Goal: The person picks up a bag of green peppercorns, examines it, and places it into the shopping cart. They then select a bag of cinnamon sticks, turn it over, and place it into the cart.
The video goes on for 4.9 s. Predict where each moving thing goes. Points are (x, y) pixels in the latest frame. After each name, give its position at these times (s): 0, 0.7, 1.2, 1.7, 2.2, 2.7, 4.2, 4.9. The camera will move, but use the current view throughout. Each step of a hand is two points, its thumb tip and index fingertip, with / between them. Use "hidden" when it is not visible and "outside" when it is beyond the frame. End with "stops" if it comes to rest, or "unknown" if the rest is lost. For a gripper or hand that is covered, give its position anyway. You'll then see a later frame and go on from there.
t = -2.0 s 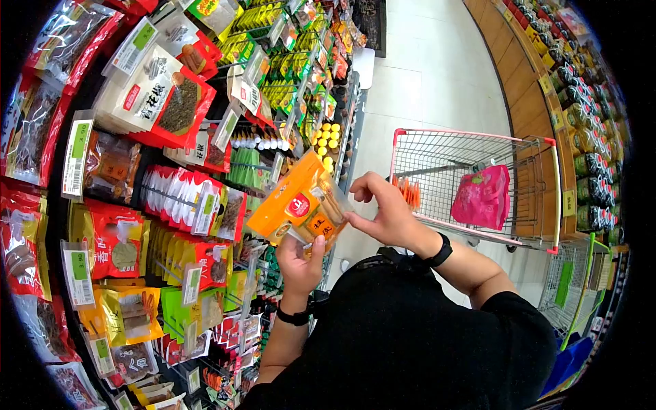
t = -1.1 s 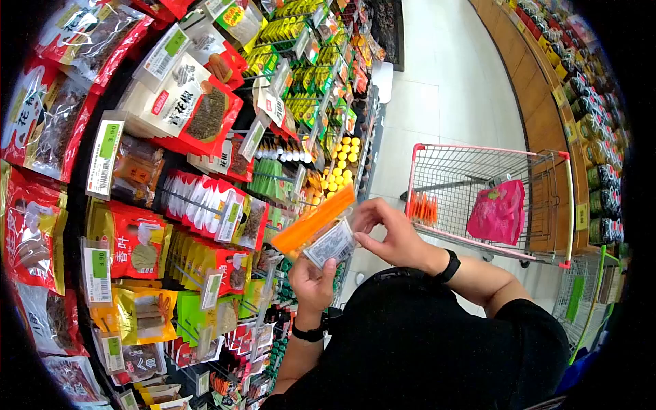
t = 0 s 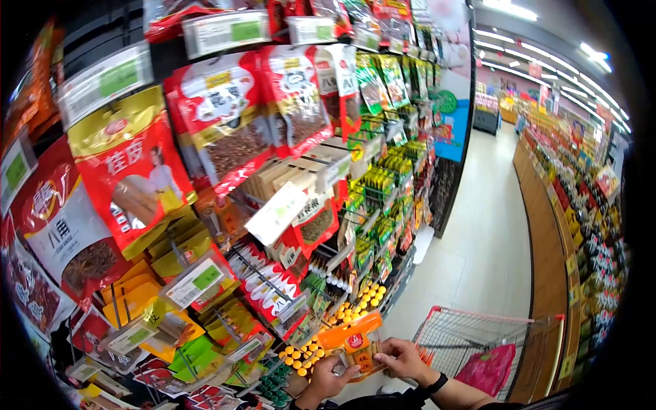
orange bag of cinnamon sticks: (352, 348) (342, 302) (288, 292) (309, 256) (307, 251) (303, 244) (224, 213) (224, 213)
left hand: (359, 366)/(353, 362) (321, 374)/(322, 374) (311, 387)/(309, 388) (289, 389)/(287, 390) (298, 392)/(297, 392) (295, 397)/(295, 394) (305, 400)/(304, 396) (401, 382)/(399, 379)
right hand: (375, 355)/(378, 352) (360, 319)/(359, 313) (302, 302)/(299, 298) (315, 268)/(316, 268) (315, 264)/(309, 253) (309, 256)/(301, 251) (271, 355)/(249, 348) (466, 362)/(454, 352)

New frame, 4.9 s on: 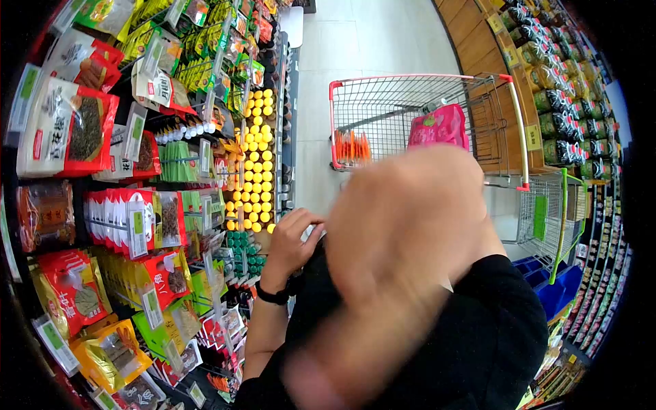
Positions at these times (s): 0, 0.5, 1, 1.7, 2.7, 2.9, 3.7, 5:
orange bag of cinnamon sticks: hidden hidden hidden (379, 141) (264, 272) (247, 307) (273, 324) (280, 327)
left hand: (324, 225)/(319, 223) (352, 186)/(341, 188) (350, 180)/(344, 181) (357, 182)/(351, 182) (276, 291)/(278, 280) (263, 319)/(253, 310) (291, 333)/(278, 322) (296, 339)/(286, 327)
right hand: (364, 289)/(303, 284) (381, 136)/(378, 131) (371, 165)/(366, 160) (376, 152)/(379, 152) (308, 256)/(293, 258) (272, 297)/(262, 274) (283, 331)/(272, 322) (290, 331)/(281, 325)

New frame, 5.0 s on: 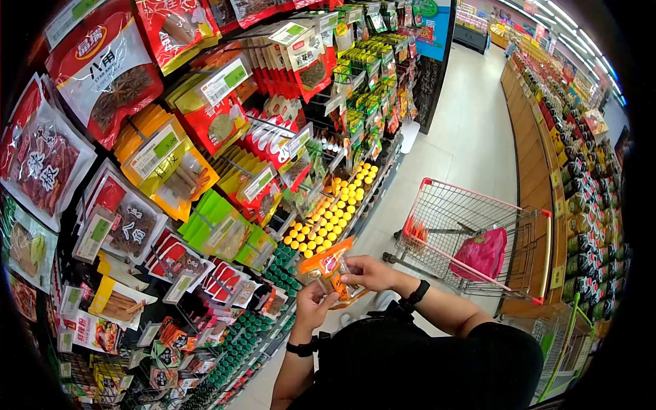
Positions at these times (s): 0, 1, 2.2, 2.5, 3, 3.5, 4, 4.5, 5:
orange bag of cinnamon sticks: (333, 275) (341, 262) (342, 234) (350, 217) (307, 118) (282, 87) (283, 92) (277, 82) (250, 77)
left hand: (337, 294)/(335, 281) (331, 283)/(317, 268) (338, 286)/(333, 271) (326, 280)/(325, 274) (313, 239)/(315, 239) (311, 203)/(315, 205) (319, 200)/(319, 202) (320, 198)/(319, 198) (316, 227)/(315, 227)
right hand: (342, 280)/(334, 274) (347, 279)/(339, 267) (350, 255)/(347, 244) (360, 232)/(360, 216) (322, 120)/(314, 112) (301, 79)/(294, 79) (301, 80)/(295, 80) (292, 76)/(284, 73) (261, 74)/(264, 76)

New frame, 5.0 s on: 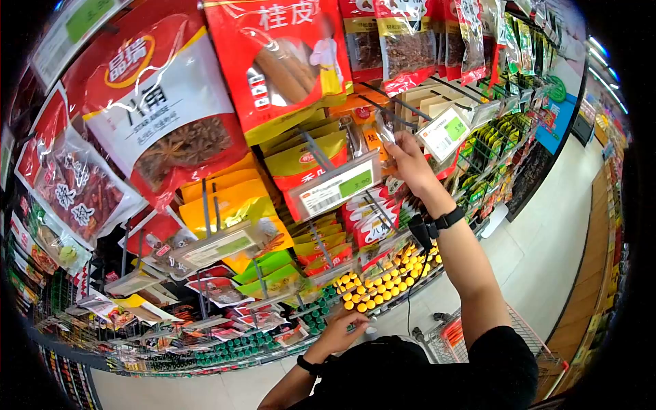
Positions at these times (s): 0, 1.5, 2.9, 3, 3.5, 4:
orange bag of cinnamon sticks: (371, 138) (358, 132) stops
orange bag of cinnamon sticks: hidden hidden (463, 344) (462, 345) (484, 319) (425, 317)
left hand: (367, 324)/(367, 321) (408, 362)/(409, 359) (478, 340)/(477, 338) (480, 341)/(478, 339) (458, 335)/(456, 330) (415, 327)/(416, 312)
right hand: (386, 142)/(388, 145) (457, 344)/(457, 347) (461, 345)/(460, 348) (459, 350)/(461, 348) (485, 320)/(491, 321) (448, 313)/(446, 311)

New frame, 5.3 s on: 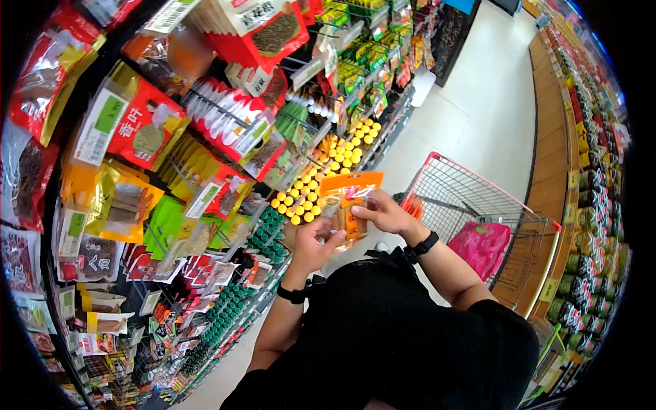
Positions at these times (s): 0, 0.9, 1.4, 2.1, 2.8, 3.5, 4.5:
orange bag of cinnamon sticks: (346, 207) (339, 203) (321, 202) (314, 204) (272, 74) (216, 34) (220, 34)
left hand: (343, 232)/(335, 230) (325, 222)/(323, 209) (316, 234)/(315, 231) (312, 242)/(310, 234) (290, 256)/(291, 248) (272, 258)/(273, 251) (269, 260)/(270, 254)
right hand: (351, 206)/(345, 204) (350, 217)/(338, 205) (331, 214)/(327, 212) (323, 215)/(320, 212) (276, 109)/(245, 86) (227, 70)/(177, 54) (226, 67)/(177, 53)

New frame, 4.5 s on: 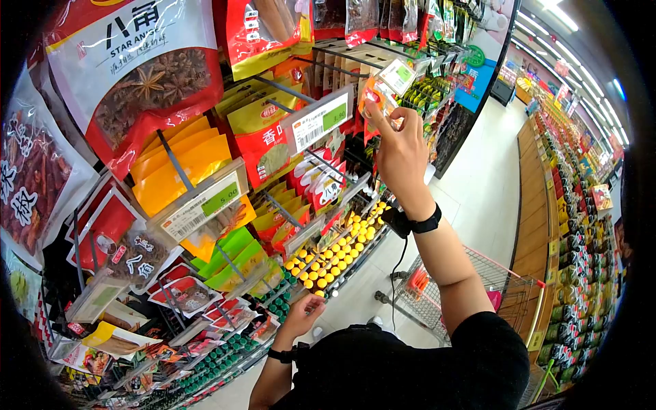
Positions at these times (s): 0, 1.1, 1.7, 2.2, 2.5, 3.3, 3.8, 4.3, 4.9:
orange bag of cinnamon sticks: (379, 105) (307, 86) (309, 97) stops
orange bag of cinnamon sticks: hidden hidden hidden hidden hidden (427, 285) (429, 289) (437, 281) (432, 250)
left hand: (324, 306)/(323, 302) (314, 312)/(313, 307) (338, 311)/(335, 306) (400, 296)/(397, 291) (433, 287)/(430, 286) (440, 298)/(436, 295) (440, 295)/(436, 291) (433, 288)/(428, 284) (409, 259)/(407, 251)
right hand: (390, 133)/(371, 105) (314, 115)/(311, 88) (332, 138)/(331, 115) (445, 221)/(441, 217) (455, 269)/(451, 268) (427, 298)/(424, 288) (430, 288)/(429, 292) (439, 276)/(439, 278) (451, 237)/(449, 237)

